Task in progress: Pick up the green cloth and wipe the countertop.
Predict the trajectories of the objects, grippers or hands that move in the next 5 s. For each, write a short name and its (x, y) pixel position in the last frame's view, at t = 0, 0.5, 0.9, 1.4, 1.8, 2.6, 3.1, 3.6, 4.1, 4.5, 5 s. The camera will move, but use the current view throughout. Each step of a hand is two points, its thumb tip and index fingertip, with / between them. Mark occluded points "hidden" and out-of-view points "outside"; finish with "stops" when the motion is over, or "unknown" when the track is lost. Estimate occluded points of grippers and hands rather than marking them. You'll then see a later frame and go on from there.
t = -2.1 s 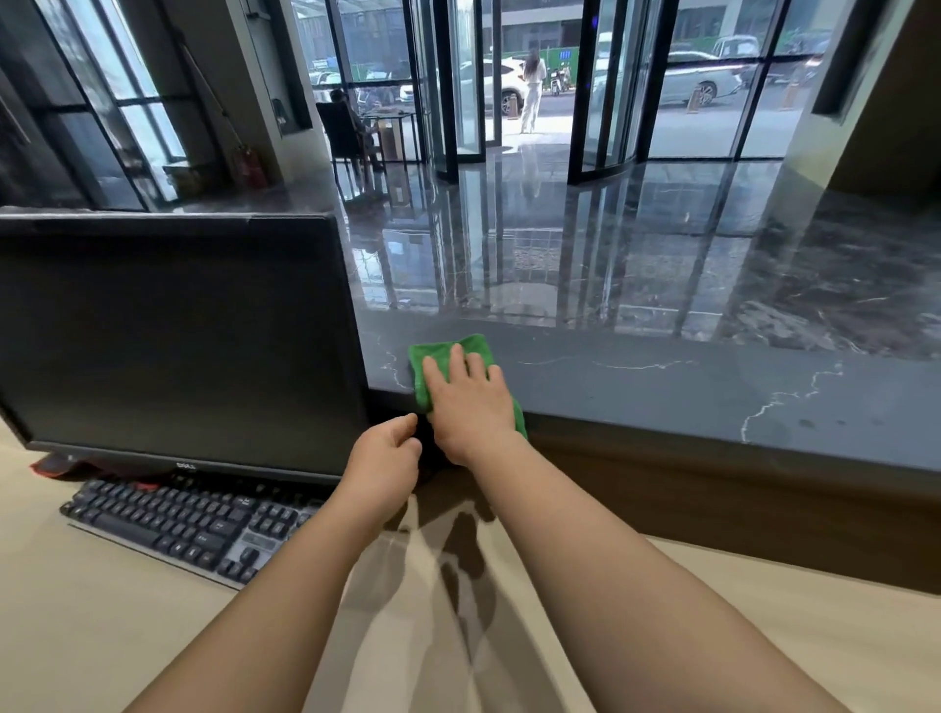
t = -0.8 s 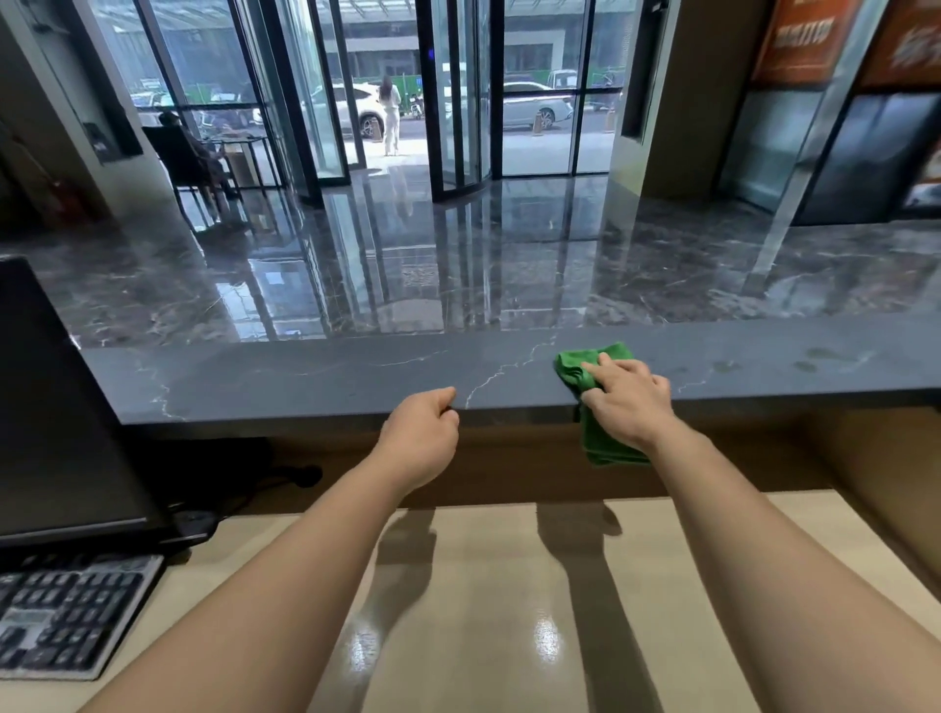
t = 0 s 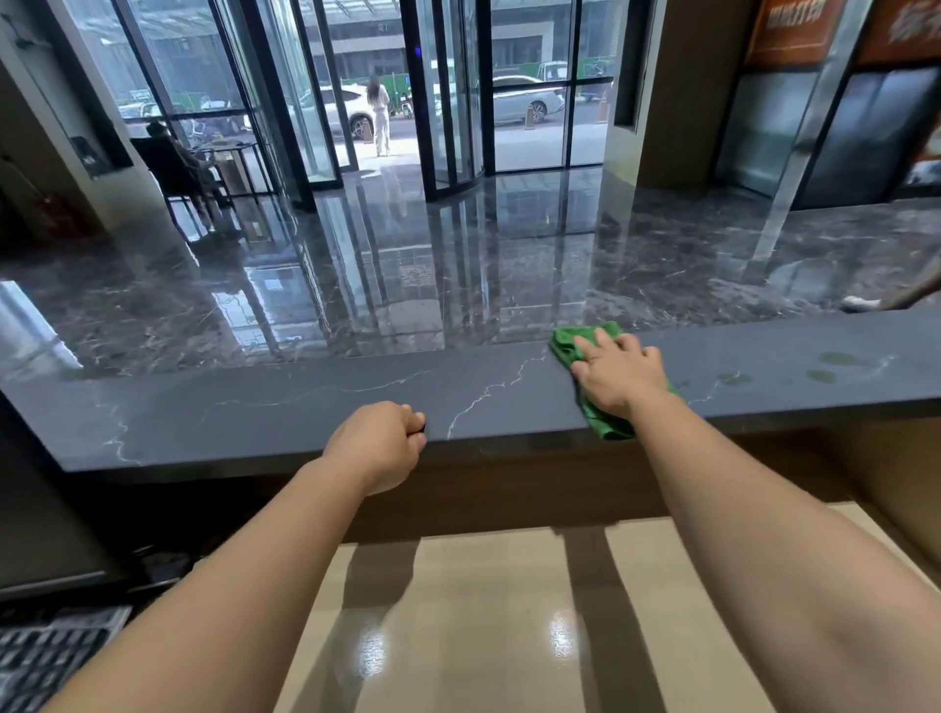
green cloth: (606, 375) (502, 380) (493, 378) (627, 384) (504, 415) (669, 416) (716, 394) (907, 384) (692, 378) (847, 366) (743, 376)
left hand: (420, 430)/(422, 413) (412, 440)/(423, 402) (418, 446)/(422, 400) (408, 451)/(419, 402) (403, 451)/(419, 400) (487, 449)/(482, 386) (629, 423)/(622, 371) (671, 407)/(660, 395) (655, 413)/(650, 387) stops
right hand: (582, 360)/(579, 336) (467, 370)/(469, 346) (469, 369)/(467, 346) (591, 367)/(601, 357) (459, 419)/(477, 373) (637, 431)/(639, 370) (710, 426)/(694, 364) (897, 392)/(867, 355) (674, 370)/(663, 364) (842, 348)/(816, 339) (721, 363)/(704, 359)

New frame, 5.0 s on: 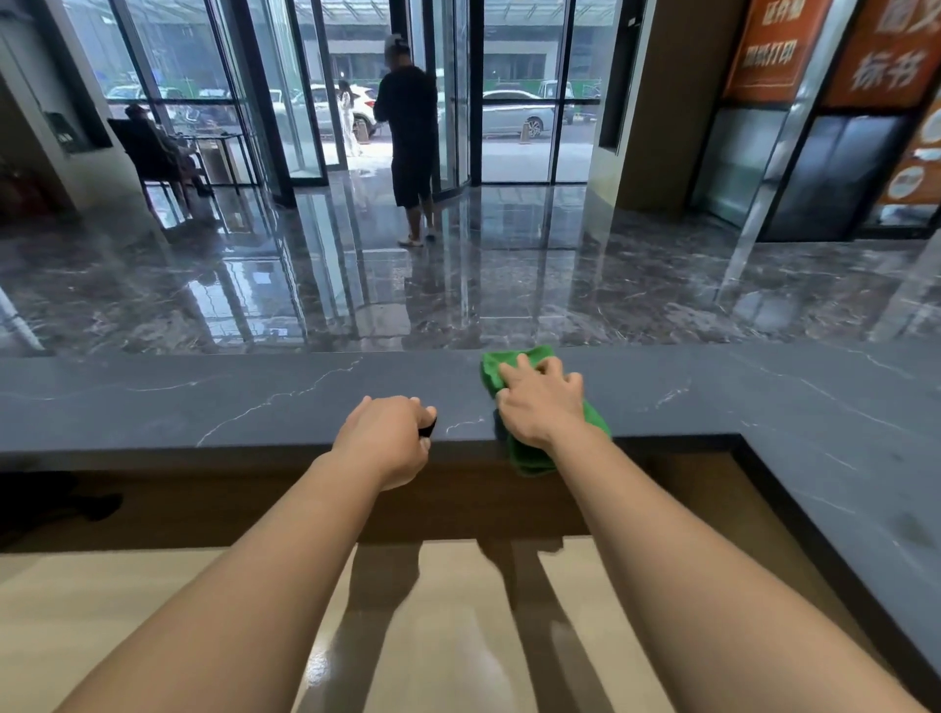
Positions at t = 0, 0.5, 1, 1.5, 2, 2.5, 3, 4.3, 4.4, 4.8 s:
green cloth: (532, 401) (505, 376) (636, 390) (545, 379) (781, 371) (850, 444) outside (835, 377) (877, 371) (901, 380)
left hand: (423, 428)/(434, 401) (421, 431)/(432, 398) (424, 428)/(435, 399) (462, 429)/(460, 436) (579, 419)/(572, 393) (654, 508)/(652, 444) outside/(855, 578) (896, 459)/(822, 474) (898, 463)/(824, 479) (904, 471)/(830, 474)
right hand: (507, 387)/(503, 382) (489, 363)/(486, 349) (606, 373)/(618, 359) (528, 367)/(519, 341) (765, 359)/(766, 343) (830, 436)/(812, 398) outside/(909, 524) (837, 372)/(806, 352) (880, 364)/(850, 348) (882, 376)/(862, 353)

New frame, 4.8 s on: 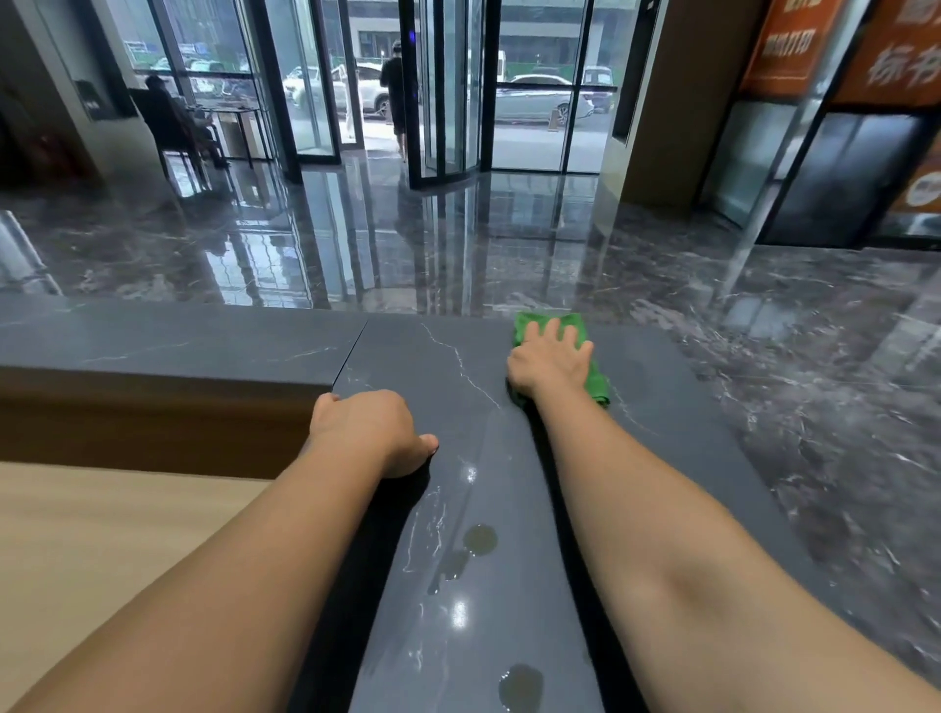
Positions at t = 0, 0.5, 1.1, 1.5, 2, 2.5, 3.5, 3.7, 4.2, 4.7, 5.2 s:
green cloth: (557, 356) (595, 346) (556, 366) (583, 372) (604, 369) (359, 383) (683, 445) (587, 453) (519, 447) (722, 476) (495, 488)
left hand: (435, 425)/(395, 426) (429, 434)/(386, 431) (431, 436)/(390, 428) (431, 436)/(383, 432) (411, 434)/(377, 390) (306, 436)/(277, 394) (395, 542)/(394, 504) (397, 549)/(399, 498) (391, 548)/(394, 512) (397, 548)/(398, 495) (397, 551)/(397, 509)
right hand: (528, 349)/(537, 329) (588, 338)/(584, 320) (529, 366)/(543, 340) (582, 370)/(575, 344) (577, 365)/(595, 340) (324, 402)/(333, 350) (657, 445)/(666, 408) (558, 452)/(568, 417) (505, 449)/(503, 406) (701, 476)/(710, 431) (449, 493)/(476, 432)

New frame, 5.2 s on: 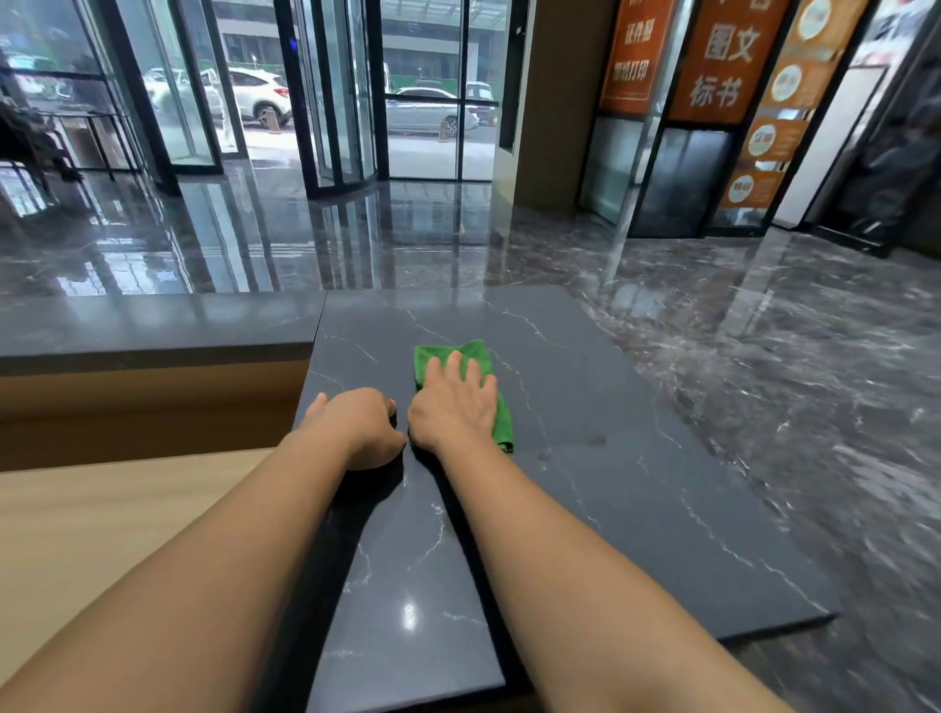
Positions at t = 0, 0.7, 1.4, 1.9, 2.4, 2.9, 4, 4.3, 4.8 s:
green cloth: (460, 390) (651, 406) (480, 430) (682, 440) (512, 470) (701, 483) (655, 526) (724, 522) (564, 485)
left hand: (400, 432)/(390, 414) (399, 431)/(389, 404) (470, 580)/(400, 469) (470, 583)/(408, 464) (461, 581)/(406, 460) (465, 585)/(403, 472) (461, 572)/(405, 479) (460, 571)/(403, 481) (464, 565)/(401, 456)
right hand: (428, 395)/(440, 355) (644, 407)/(643, 383) (451, 445)/(445, 402) (672, 445)/(662, 406) (466, 474)/(493, 416) (687, 486)/(671, 437) (639, 535)/(622, 472) (701, 519)/(697, 463) (517, 473)/(550, 422)

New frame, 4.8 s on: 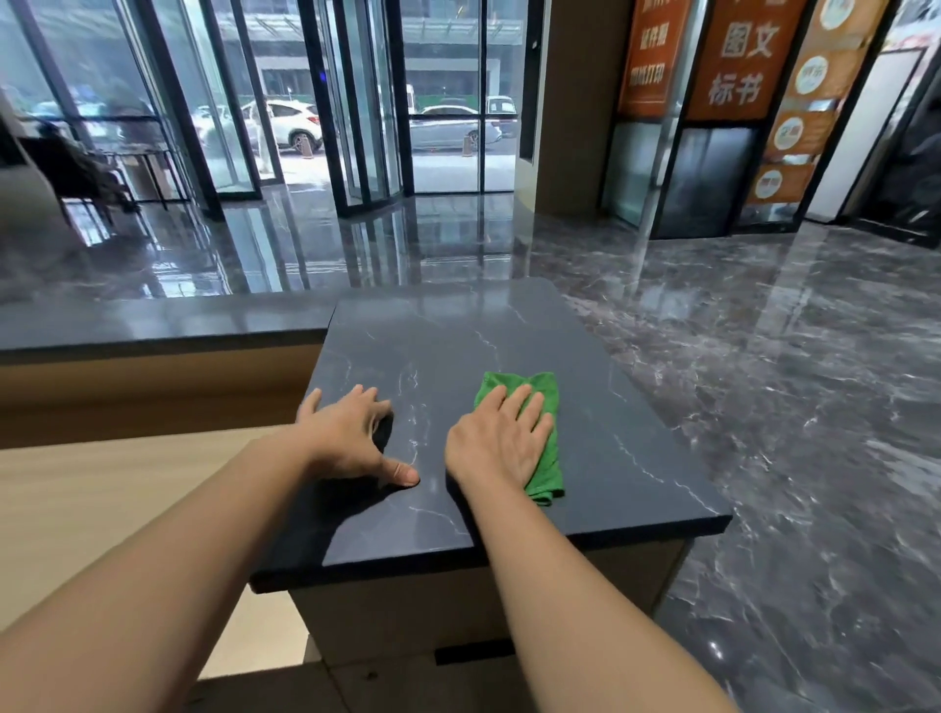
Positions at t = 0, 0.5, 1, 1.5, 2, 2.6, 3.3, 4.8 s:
green cloth: (522, 428) (474, 362) (369, 339) (392, 342) (455, 345) (328, 370) (466, 365) (464, 380)
left hand: (430, 475)/(392, 407) (312, 408)/(298, 391) (315, 417)/(328, 393) (316, 413)/(322, 392) (316, 413)/(322, 392) (302, 461)/(319, 432) (286, 472)/(317, 429) (293, 469)/(314, 430)
right hand: (481, 417)/(513, 379) (444, 356)/(465, 328) (338, 339)/(354, 311) (378, 344)/(377, 323) (432, 347)/(441, 328) (296, 379)/(297, 363) (437, 367)/(464, 340) (440, 376)/(454, 363)

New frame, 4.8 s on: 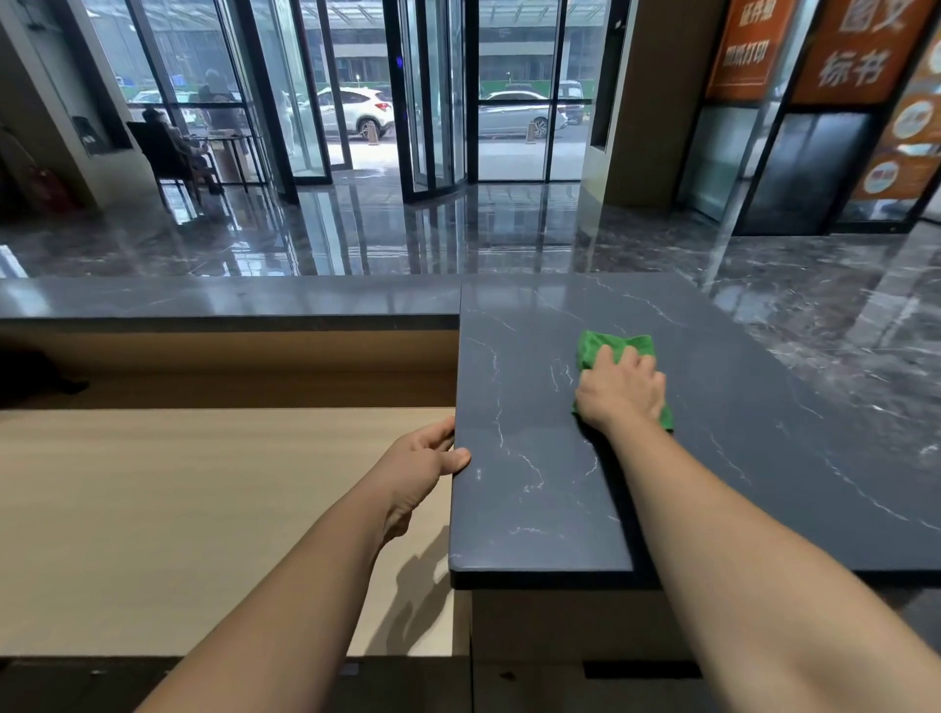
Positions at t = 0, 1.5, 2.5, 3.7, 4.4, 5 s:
green cloth: (622, 378) (537, 454) (722, 498) (457, 446) (459, 345) (472, 421)
left hand: (460, 458)/(475, 420) (438, 505)/(460, 501) (403, 453)/(443, 490) (411, 374)/(471, 425) (435, 301)/(472, 326) (427, 359)/(478, 392)
right hand: (597, 372)/(607, 359) (501, 457)/(523, 422) (694, 493)/(694, 469) (453, 434)/(449, 443) (453, 338)/(435, 330) (450, 413)/(419, 398)

